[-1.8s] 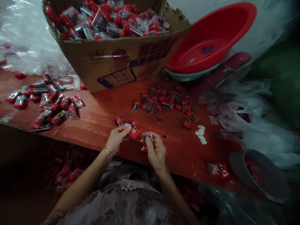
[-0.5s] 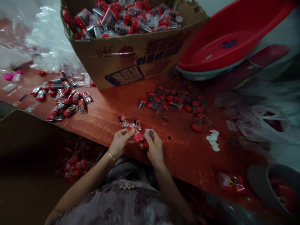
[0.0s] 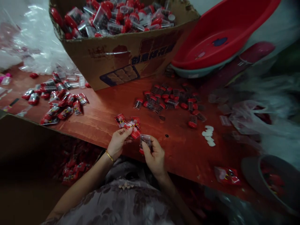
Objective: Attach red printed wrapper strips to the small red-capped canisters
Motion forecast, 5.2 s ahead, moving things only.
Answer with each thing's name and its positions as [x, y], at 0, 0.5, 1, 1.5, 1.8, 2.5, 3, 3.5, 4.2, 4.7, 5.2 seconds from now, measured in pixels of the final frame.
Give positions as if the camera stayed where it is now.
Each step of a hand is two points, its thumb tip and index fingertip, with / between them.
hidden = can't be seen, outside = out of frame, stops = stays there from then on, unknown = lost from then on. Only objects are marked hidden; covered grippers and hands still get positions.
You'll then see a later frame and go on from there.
small red-capped canister: [144, 143] [137, 144] [133, 151] [133, 150] [134, 144] [128, 137] [123, 137] [93, 149] hidden hidden hidden
red printed wrapper sleeve: [133, 130] [125, 129] [125, 133] [125, 133] [126, 133] [123, 131] [120, 133] [91, 146] hidden hidden hidden
heap of wrapped red-capped canisters: [63, 107] [63, 107] [63, 107] [63, 107] [63, 107] [63, 107] [63, 107] [63, 107] [63, 107] [67, 108] [85, 107]
left hand: [134, 128]/[132, 131] [127, 129]/[127, 132] [126, 133]/[127, 132] [126, 134]/[128, 134] [133, 139]/[130, 133] [128, 138]/[131, 135] [124, 141]/[129, 139] [95, 152]/[98, 151] [32, 103]/[22, 100] [44, 93]/[39, 92] [71, 100]/[70, 100]
right hand: [143, 143]/[142, 138] [136, 143]/[134, 139] [132, 142]/[130, 147] [133, 140]/[133, 150] [137, 136]/[134, 142] [130, 141]/[129, 134] [131, 141]/[127, 140] [120, 141]/[117, 139] [103, 127]/[102, 120] [46, 129]/[45, 112] [83, 117]/[77, 110]

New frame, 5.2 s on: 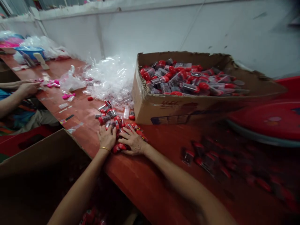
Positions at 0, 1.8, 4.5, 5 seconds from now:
heap of wrapped red-capped canisters: [123, 137] [141, 127] [147, 129] [147, 129]
small bunch of red-capped canisters: [107, 114] [106, 114] [106, 117] [111, 129]
left hand: [115, 129]/[112, 126] [111, 106]/[109, 109] [105, 110]/[105, 107] [110, 115]/[110, 112]
right hand: [122, 152]/[118, 142] [126, 127]/[132, 121] [109, 114]/[113, 108] [114, 139]/[113, 126]

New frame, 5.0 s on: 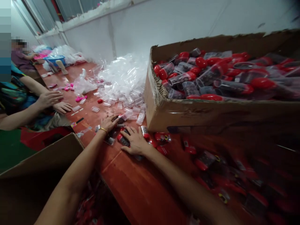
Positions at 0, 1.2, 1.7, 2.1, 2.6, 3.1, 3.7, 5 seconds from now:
heap of wrapped red-capped canisters: [162, 141] [224, 156] [216, 151] [231, 157] stops
small bunch of red-capped canisters: [120, 134] [222, 178] hidden hidden hidden hidden hidden hidden
small red-capped canister: hidden [92, 143] [93, 139] [137, 149] [172, 168] [219, 194] [217, 211] [217, 211]
red printed wrapper sleeve: hidden [205, 216] [205, 216] [205, 216] [205, 216] [205, 216] [208, 219] outside
left hand: [118, 119]/[119, 115] [218, 151]/[208, 150] [100, 140]/[93, 134] [139, 153]/[136, 143] [190, 181]/[185, 164] [215, 198]/[218, 181] [207, 217]/[205, 197] outside
right hand: [121, 147]/[121, 131] [228, 174]/[217, 157] [180, 159]/[176, 145] [198, 160]/[192, 148] [216, 219]/[203, 191] outside outside outside

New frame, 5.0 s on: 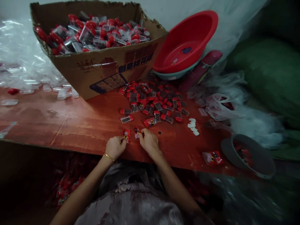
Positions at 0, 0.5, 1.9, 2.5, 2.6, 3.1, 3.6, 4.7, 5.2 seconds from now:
small red-capped canister: [127, 119] [127, 119] [127, 119] [127, 119] [127, 119] [128, 117] [163, 137] [158, 135] [155, 145]
red printed wrapper sleeve: hidden hidden [137, 126] [133, 130] [131, 128] [123, 125] [141, 127] [140, 129] [142, 131]
left hand: [125, 139]/[124, 144] [131, 139]/[127, 143] [139, 130]/[138, 129] [138, 131]/[137, 130] [134, 129]/[134, 129] [123, 121]/[123, 124] [142, 123]/[142, 125] [141, 124]/[141, 127] [146, 127]/[144, 131]
right hand: [141, 133]/[141, 134] [135, 134]/[136, 131] [141, 131]/[137, 135] [140, 132]/[136, 139] [136, 131]/[132, 134] [124, 119]/[127, 114] [165, 137]/[166, 136] [157, 138]/[157, 132] [158, 143]/[154, 146]

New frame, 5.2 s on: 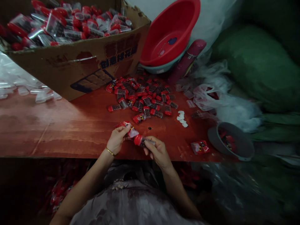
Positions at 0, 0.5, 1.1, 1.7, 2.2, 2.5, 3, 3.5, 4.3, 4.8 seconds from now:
small red-capped canister: [143, 142] [145, 137] [138, 137] [134, 131] [135, 133] [135, 130] [129, 135] [65, 128] [52, 127] [52, 127]
red printed wrapper sleeve: [128, 129] [127, 129] [129, 128] [128, 126] [124, 126] [126, 123] [125, 130] [64, 129] [51, 128] [51, 128]
wrapped red-capped canister: [139, 118] [139, 118] [139, 118] [139, 118] [139, 118] [139, 118] [139, 118] [139, 118] [88, 123] [64, 129]
left hand: [131, 125]/[131, 130] [129, 123]/[129, 128] [132, 127]/[130, 128] [134, 129]/[131, 128] [134, 127]/[134, 128] [134, 126]/[137, 127] [132, 131]/[136, 134] [76, 122]/[90, 120] [93, 123]/[90, 119] [116, 110]/[116, 106]
right hand: [145, 140]/[142, 143] [152, 141]/[145, 133] [143, 144]/[139, 134] [137, 138]/[134, 128] [137, 138]/[136, 131] [136, 136]/[135, 137] [130, 138]/[134, 143] [144, 127]/[142, 125] [128, 132]/[129, 124] [130, 132]/[128, 127]

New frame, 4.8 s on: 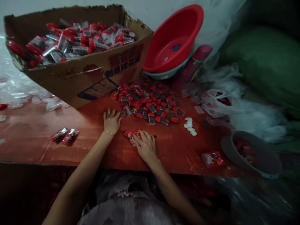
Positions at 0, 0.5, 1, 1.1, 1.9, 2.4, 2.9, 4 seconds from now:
stack of red printed wrappers: [134, 137] [136, 137] [140, 140] [140, 139] [124, 136] [139, 139] stops
red printed wrapper sleeve: [129, 134] [133, 134] [138, 137] [138, 136] [121, 132] [123, 131] [130, 133] [130, 136]
small red-capped canister: [119, 114] [132, 120] [132, 121] [132, 121] [132, 121] [142, 125] [144, 145] [143, 144]
left hand: [120, 118]/[120, 113] [131, 122]/[131, 118] [138, 132]/[135, 125] [138, 132]/[138, 131] [120, 129]/[120, 131] [122, 126]/[123, 131] [131, 131]/[131, 132] [136, 138]/[133, 136]
right hand: [134, 140]/[133, 135] [142, 139]/[137, 134] [145, 135]/[142, 133] [144, 135]/[142, 131] [128, 128]/[125, 131] [142, 129]/[143, 123] [147, 149]/[148, 139] [146, 149]/[147, 140]

